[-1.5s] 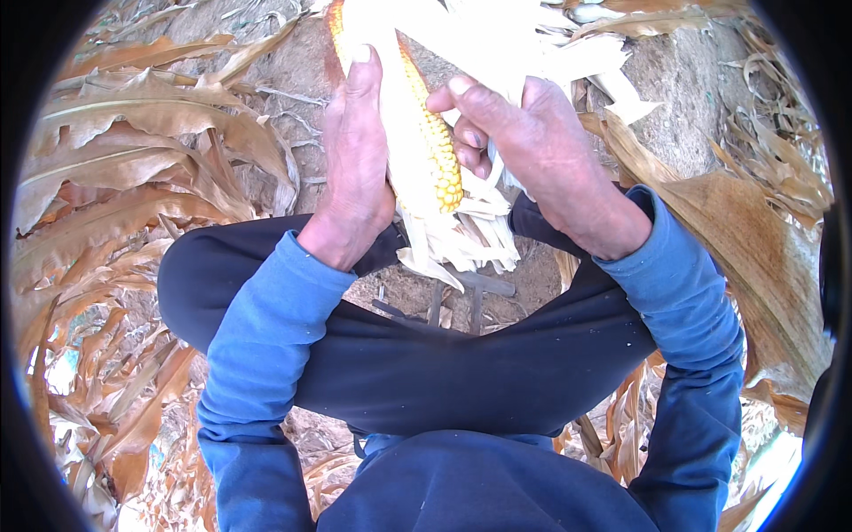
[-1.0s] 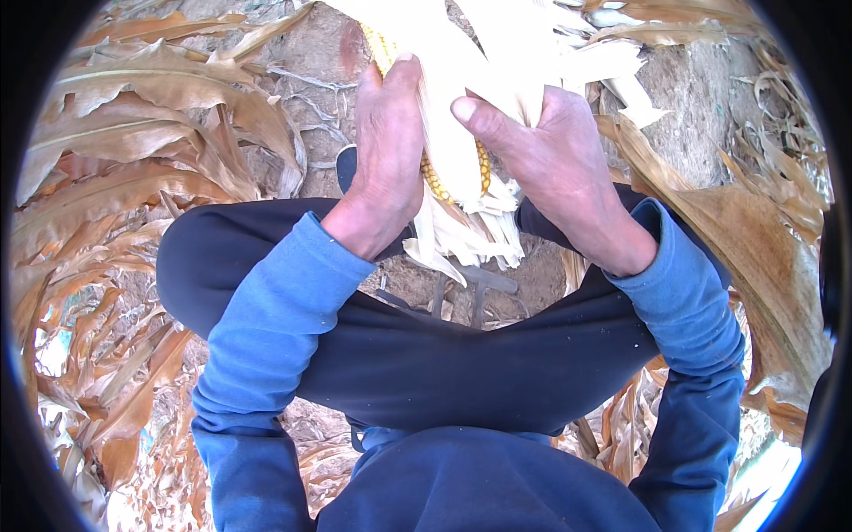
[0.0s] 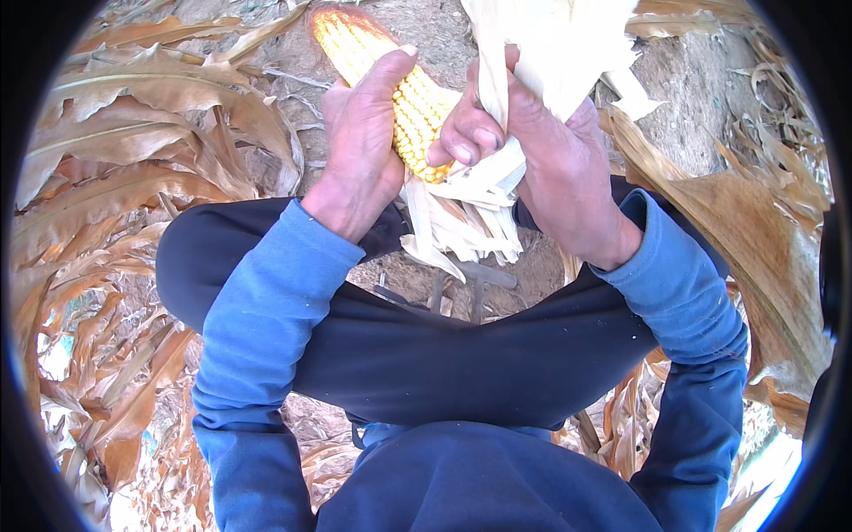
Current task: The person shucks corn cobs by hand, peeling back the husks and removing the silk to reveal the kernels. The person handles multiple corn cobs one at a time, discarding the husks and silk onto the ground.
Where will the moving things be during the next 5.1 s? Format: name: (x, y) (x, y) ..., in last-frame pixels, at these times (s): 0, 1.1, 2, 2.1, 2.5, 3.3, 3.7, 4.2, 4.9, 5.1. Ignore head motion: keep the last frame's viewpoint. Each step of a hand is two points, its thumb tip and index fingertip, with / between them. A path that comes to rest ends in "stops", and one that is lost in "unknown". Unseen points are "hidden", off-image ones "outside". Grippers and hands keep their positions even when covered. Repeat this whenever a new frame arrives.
yellow corn cob: (393, 90) (402, 92) (463, 85) (467, 83) (456, 79) (434, 84) (435, 80) (461, 86) (488, 86) (531, 122)
bunch of white corn husks: (546, 66) (462, 211) (508, 209) stops
reddish-brown corn silk tuft: hidden hidden outside outside outside outside (496, 10) (534, 16) outside outside
left hand: (398, 54)/(413, 54) (409, 39)/(409, 32) (505, 136)/(452, 70) (499, 142)/(448, 68) (488, 135)/(438, 66) (483, 103)/(444, 63) (492, 110)/(441, 62) (506, 118)/(471, 72) (493, 155)/(448, 65) (501, 189)/(492, 77)
right hand: (508, 65)/(466, 91) (472, 247)/(496, 223) (487, 9)/(480, 27) outside/(489, 12) outside (535, 14)/outside (489, 34)/outside (518, 6)/(523, 9) outside outside

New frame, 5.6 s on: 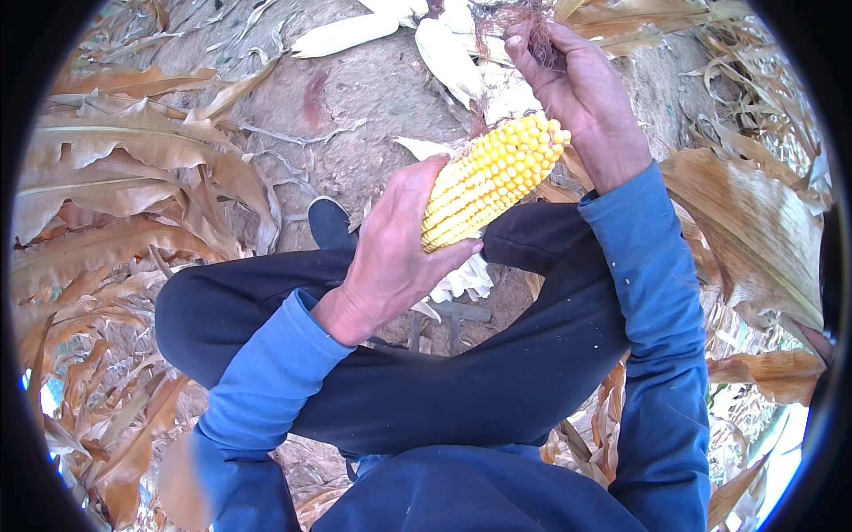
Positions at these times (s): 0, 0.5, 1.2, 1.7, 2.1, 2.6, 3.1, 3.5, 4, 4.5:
yellow corn cob: (482, 184) (493, 238) (405, 159) (391, 172) (383, 182) (363, 188) (341, 188) (264, 205) (171, 195) (209, 158)
reddish-brown corn silk tuft: (535, 36) (524, 37) (482, 66) (492, 73) (484, 81) (462, 91) (496, 81) (522, 44) (307, 88) (309, 91)
left hand: (464, 244)/(451, 158) (460, 254)/(475, 188) (414, 228)/(425, 160) (357, 164)/(434, 132) (310, 143)/(431, 131) (302, 132)/(411, 105) (288, 113)/(380, 94) (198, 118)/(280, 102) (116, 146)/(174, 117) (162, 123)/(211, 110)
right hand: (549, 22)/(529, 20) (542, 26)/(523, 25) (477, 48)/(440, 34) (430, 51)/(402, 71) (444, 68)/(436, 73) (458, 66)/(461, 58) (528, 21)/outside (554, 14)/outside (313, 65)/(317, 68) (358, 95)/(372, 86)

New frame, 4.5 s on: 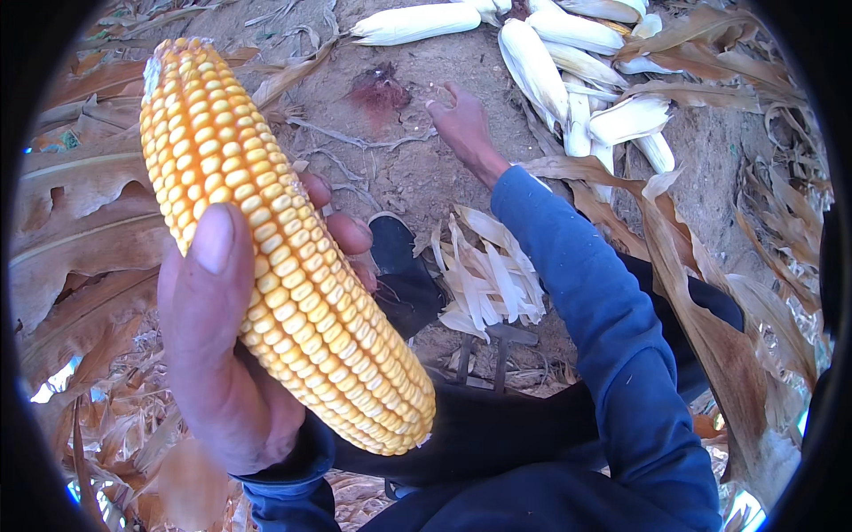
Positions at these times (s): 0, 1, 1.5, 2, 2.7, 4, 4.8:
yellow corn cob: (277, 259) (489, 50) hidden hidden hidden hidden hidden
corn ear in white husk: (512, 177) (512, 177) (512, 177) (505, 175) (547, 139) (459, 213) (462, 233)
left hand: (182, 214)/(263, 159) (521, 263)/(490, 197) (588, 312)/(520, 221) (516, 281)/(502, 235) (573, 210)/(532, 146) (490, 216)/(490, 176) (500, 225)/(502, 183)
right hand: (433, 100)/(446, 88) (496, 32)/(477, 42) (543, 77)/(542, 74) (506, 191)/(519, 173) (559, 171)/(537, 127) (411, 327)/(409, 334) unknown

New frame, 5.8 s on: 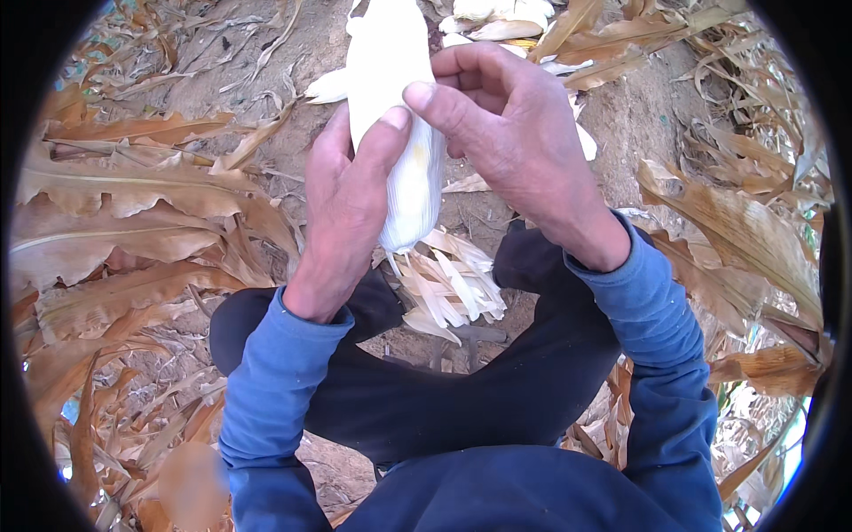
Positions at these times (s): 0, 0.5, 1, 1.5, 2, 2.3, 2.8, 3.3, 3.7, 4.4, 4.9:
corn ear in white husk: (397, 120) (448, 126) (440, 156) (439, 147) (429, 160) (427, 159) (426, 169) (373, 171) (363, 174) (414, 184) (428, 169)
bunch of white corn husks: hidden hidden hidden hidden hidden hidden hidden (471, 174) (456, 166) (458, 137) (471, 144)
left hand: (397, 111)/(408, 104) (426, 100)/(460, 113) (417, 120)/(458, 136) (443, 143)/(440, 144) (431, 153)/(434, 145) (443, 159)/(424, 142) (454, 174)/(432, 156) (362, 131)/(376, 136) (341, 128)/(367, 137) (410, 133)/(430, 150) (417, 159)/(427, 150)
right hand: (424, 90)/(434, 81) (504, 81)/(486, 88) (456, 167)/(462, 132) (466, 156)/(464, 152) (472, 145)/(458, 151) (445, 186)/(438, 170) (454, 194)/(440, 184) (479, 141)/(458, 152) (479, 172)/(432, 190) (452, 162)/(442, 176) (434, 187)/(445, 157)

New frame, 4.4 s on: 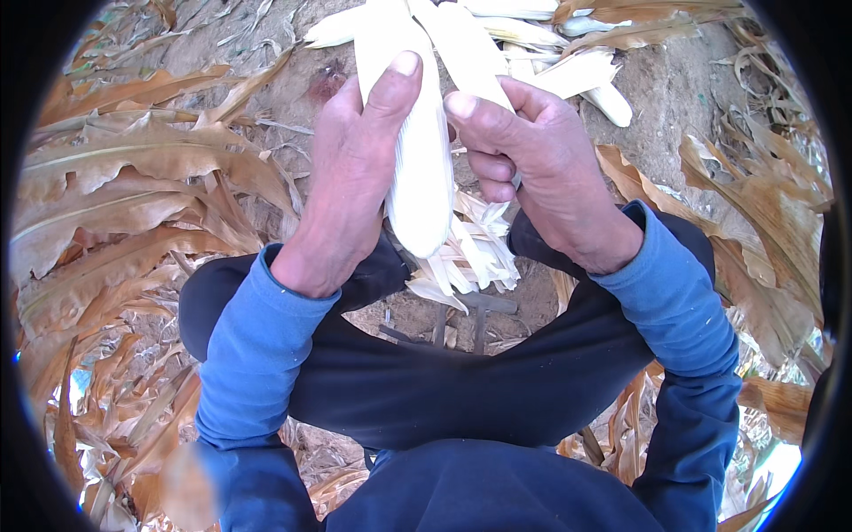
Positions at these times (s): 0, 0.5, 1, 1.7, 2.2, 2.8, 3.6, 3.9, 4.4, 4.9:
corn ear in white husk: (410, 126) (430, 107) (433, 110) (436, 116) (342, 114) (399, 131) (438, 118) (403, 123) (419, 132) (423, 140)
bunch of white corn husks: (473, 64) (491, 77) (511, 70) (526, 68) (532, 94) (525, 83) (527, 70) (514, 75) (504, 83) (529, 63)
left hand: (402, 55)/(435, 85) (413, 93)/(432, 85) (430, 95)/(424, 81) (452, 127)/(426, 97) (296, 66)/(335, 60) (368, 70)/(420, 89) (421, 85)/(449, 94) (389, 77)/(426, 83) (424, 96)/(424, 94) (413, 100)/(461, 118)
right hand: (461, 94)/(449, 117) (435, 129)/(455, 95) (474, 111)/(467, 100) (466, 146)/(452, 128) (509, 85)/(494, 90) (507, 81)/(482, 123) (446, 142)/(443, 128) (460, 120)/(439, 114) (500, 95)/(469, 130) (495, 89)/(471, 108)

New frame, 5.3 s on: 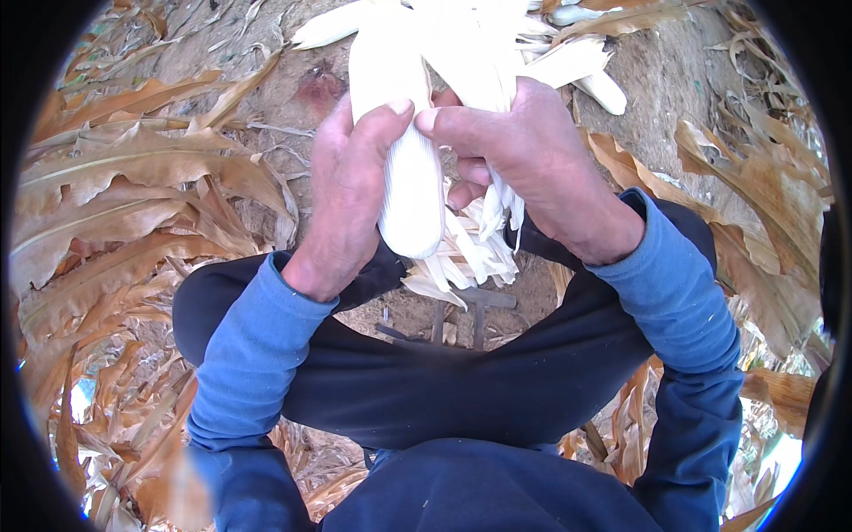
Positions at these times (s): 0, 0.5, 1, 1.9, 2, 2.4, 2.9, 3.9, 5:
corn ear in white husk: (402, 130) (408, 136) (408, 131) (418, 136) (414, 135) (412, 134) (410, 140) (401, 146) (360, 153)
bunch of white corn husks: (482, 64) (489, 61) (496, 52) (488, 53) (484, 55) (496, 58) (498, 62) (498, 72) (410, 145)
left hand: (394, 100)/(423, 102) (399, 104)/(426, 105) (412, 110)/(424, 101) (417, 107)/(435, 102) (452, 125)/(432, 100) (420, 117)/(417, 96) (416, 114)/(418, 97) (412, 106)/(406, 100) (342, 65)/(362, 61)
right hand: (430, 118)/(429, 124) (445, 117)/(441, 124) (446, 87)/(441, 106) (468, 89)/(461, 99) (467, 93)/(462, 103) (460, 92)/(445, 103) (433, 96)/(432, 109) (459, 86)/(440, 90) (412, 225)/(425, 219)

